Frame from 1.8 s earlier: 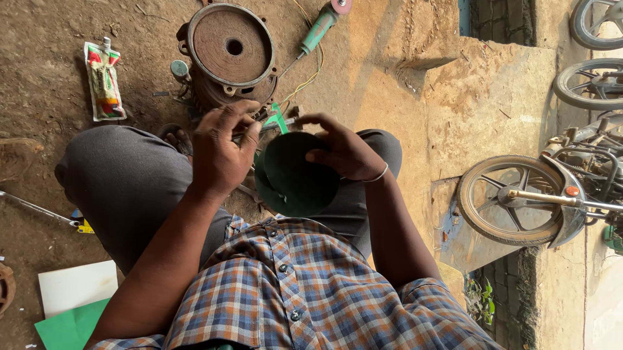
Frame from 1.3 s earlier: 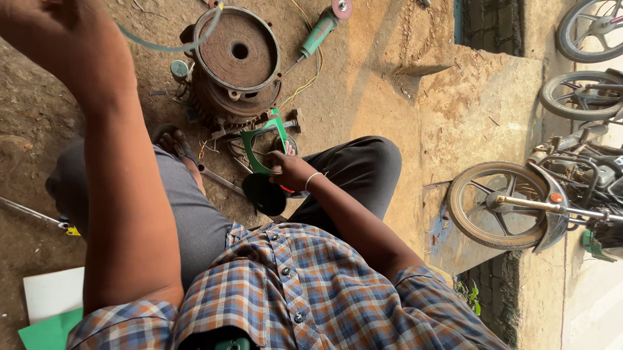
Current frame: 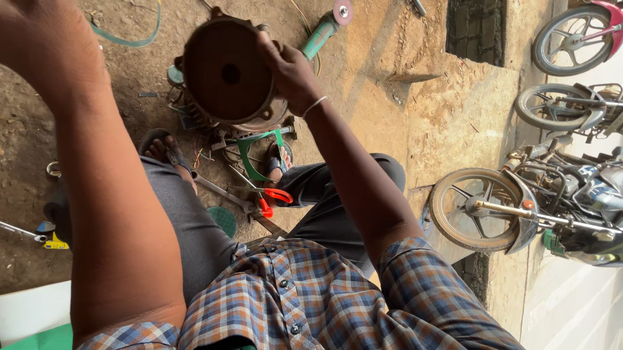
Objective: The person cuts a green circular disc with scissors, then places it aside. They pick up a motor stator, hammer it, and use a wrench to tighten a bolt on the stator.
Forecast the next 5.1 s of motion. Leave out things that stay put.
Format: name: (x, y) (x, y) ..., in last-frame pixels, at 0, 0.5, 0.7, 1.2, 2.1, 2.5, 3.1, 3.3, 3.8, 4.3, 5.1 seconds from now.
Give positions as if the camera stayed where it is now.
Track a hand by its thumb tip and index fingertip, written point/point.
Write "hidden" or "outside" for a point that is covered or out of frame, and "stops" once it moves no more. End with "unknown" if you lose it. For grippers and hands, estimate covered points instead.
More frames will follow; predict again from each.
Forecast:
thin green gasket ring: (125, 31) (122, 25) (137, 11) outside (315, 58) (329, 102) (311, 125) (313, 126) (306, 129) (306, 129) hidden
round metal pump cover: (230, 72) (349, 61) (333, 102) (316, 121) (312, 129) (312, 129) (312, 129) (312, 129) (312, 129) (312, 129) hidden
printed spout pouch: (77, 80) (77, 80) (77, 80) (77, 80) (77, 80) (77, 80) (77, 80) (77, 80) (77, 80) (77, 80) (79, 56)
left hand: outside/(57, 9) outside/(95, 7) (114, 2)/(113, 12) (160, 19)/(146, 13) (286, 27)/outside (299, 48)/(288, 12) (306, 11)/outside (293, 6)/outside (101, 30)/(96, 20) (50, 223)/(26, 223) (100, 88)/(78, 58)
right hand: (266, 43)/(259, 54) (381, 76)/(361, 75) (360, 111)/(345, 114) (336, 135)/(322, 138) (370, 68)/(362, 38) (348, 110)/(355, 102) (324, 136)/(324, 138) (323, 135)/(322, 138) (363, 88)/(366, 89) (408, 108)/(425, 99) (376, 110)/(392, 97)

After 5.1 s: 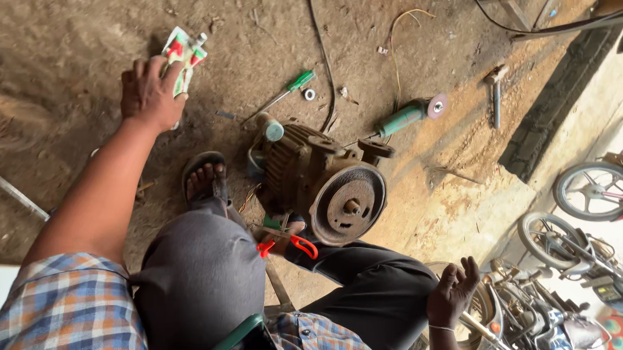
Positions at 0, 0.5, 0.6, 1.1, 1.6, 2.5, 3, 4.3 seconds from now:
round finned metal impeller: hidden hidden hidden hidden hidden (213, 106) (205, 114) outside
printed spout pouch: (181, 66) (146, 79) stops
green-handled screwdriver: (292, 87) (292, 87) (292, 87) hidden hidden (102, 161) (96, 185) (96, 185)
left hand: (183, 99)/(177, 62) (249, 32)/(273, 29) (259, 71)/(289, 86) (252, 37)/(278, 25) (246, 24)/(254, 12) (92, 175)/(80, 167) (210, 119)/(214, 112) outside/(263, 315)
right hand: (450, 266)/(470, 259) (452, 273)/(466, 266) (451, 274)/(466, 267) (462, 276)/(471, 270) (461, 277)/(468, 269) (476, 277)/(482, 268) (477, 297)/(489, 292) (332, 318)/(312, 308)

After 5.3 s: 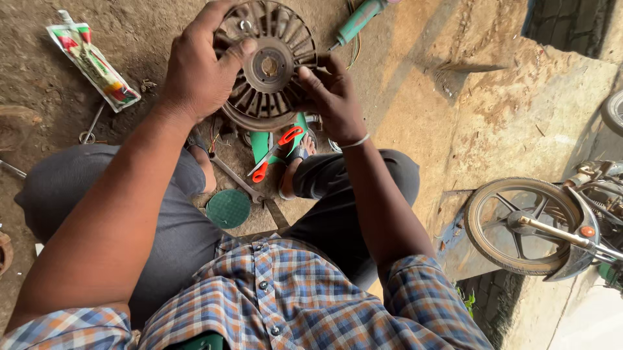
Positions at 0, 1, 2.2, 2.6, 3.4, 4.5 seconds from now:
round finned metal impeller: (268, 64) (269, 76) (264, 90) (256, 103) (254, 102) (267, 92)
metal-handled hammer: (316, 111) (316, 111) hidden hidden hidden (317, 126)
left hand: (255, 47)/(242, 8) (265, 73)/(255, 37) (250, 80)/(249, 42) (243, 55)/(225, 37) (243, 62)/(240, 43) (253, 60)/(245, 48)
right hand: (304, 73)/(305, 63) (295, 107)/(305, 87) (279, 114)/(300, 60) (291, 66)/(317, 39) (294, 65)/(305, 45) (298, 120)/(299, 131)

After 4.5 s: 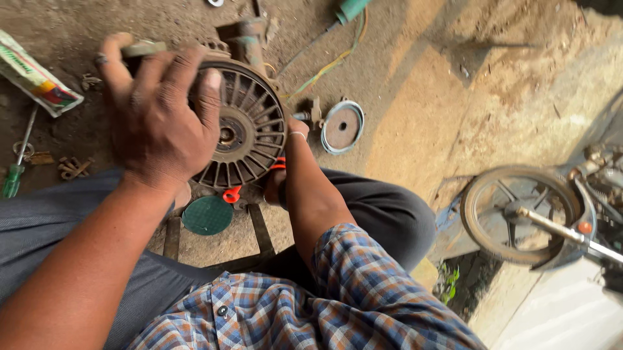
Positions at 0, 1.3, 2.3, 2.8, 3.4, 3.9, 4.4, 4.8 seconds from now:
round finned metal impeller: (227, 133) (235, 117) (230, 119) (225, 109) (228, 117) stops
metal-handled hammer: (311, 115) (299, 133) (262, 138) (275, 119) (276, 154) (250, 107) (259, 137) (251, 78)
left hand: (207, 82)/(196, 61) (214, 55)/(203, 38) (206, 54)/(195, 47) (200, 52)/(196, 39) (200, 57)/(197, 39) (200, 54)/(197, 40) (190, 50)/(189, 37) (194, 51)/(195, 36)
right hand: (289, 110)/(290, 122) (284, 210)/(287, 180) (273, 203)/(281, 171) (287, 212)/(300, 177) (269, 220)/(279, 183) (259, 166)/(270, 132) (269, 202)/(278, 162) (264, 159)/(279, 118)

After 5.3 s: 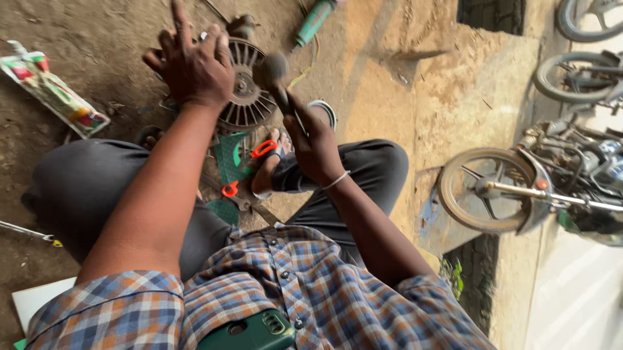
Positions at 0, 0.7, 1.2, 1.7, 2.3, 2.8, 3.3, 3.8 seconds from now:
round finned metal impeller: (241, 86) (238, 88) (235, 84) (239, 85) (239, 93) (238, 87) (232, 70) (234, 86)
metal-handled hammer: (272, 72) (265, 101) (251, 55) (262, 79) (283, 76) (253, 63) (256, 73) outside
left hand: (213, 44)/(209, 32) (214, 38)/(208, 25) (213, 32)/(206, 18) (211, 31)/(203, 14) (213, 38)/(205, 21) (211, 37)/(206, 20) (211, 29)/(203, 11) (265, 95)/(240, 56)
right hand: (287, 123)/(290, 95) (280, 134)/(282, 107) (269, 102)/(272, 74) (278, 125)/(278, 97) (289, 125)/(293, 96) (271, 108)/(273, 77) (282, 128)/(280, 102) (261, 112)/(249, 53)

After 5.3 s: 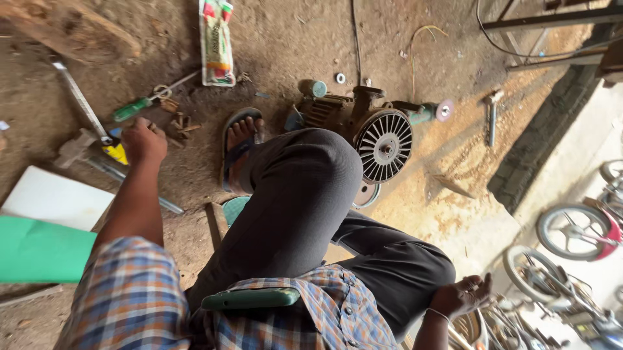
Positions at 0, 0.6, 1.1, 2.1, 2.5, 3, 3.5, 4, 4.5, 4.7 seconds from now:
left hand: (163, 127)/(156, 122) (418, 207)/(398, 192) (422, 95)/(405, 104) (425, 95)/(398, 117) (429, 97)/(405, 113) (433, 97)/(407, 114) (431, 100)/(409, 115) (434, 105)/(423, 109) (433, 101)/(416, 111) (435, 106)/(424, 110)
right hand: (480, 277)/(489, 274) (415, 213)/(420, 191) (403, 197)/(410, 186) (381, 167)/(391, 157) (379, 159)/(390, 165) (376, 167)/(398, 154) (383, 168)/(385, 154) (380, 167)/(395, 154) (384, 165)/(389, 153) (381, 165)/(389, 154)

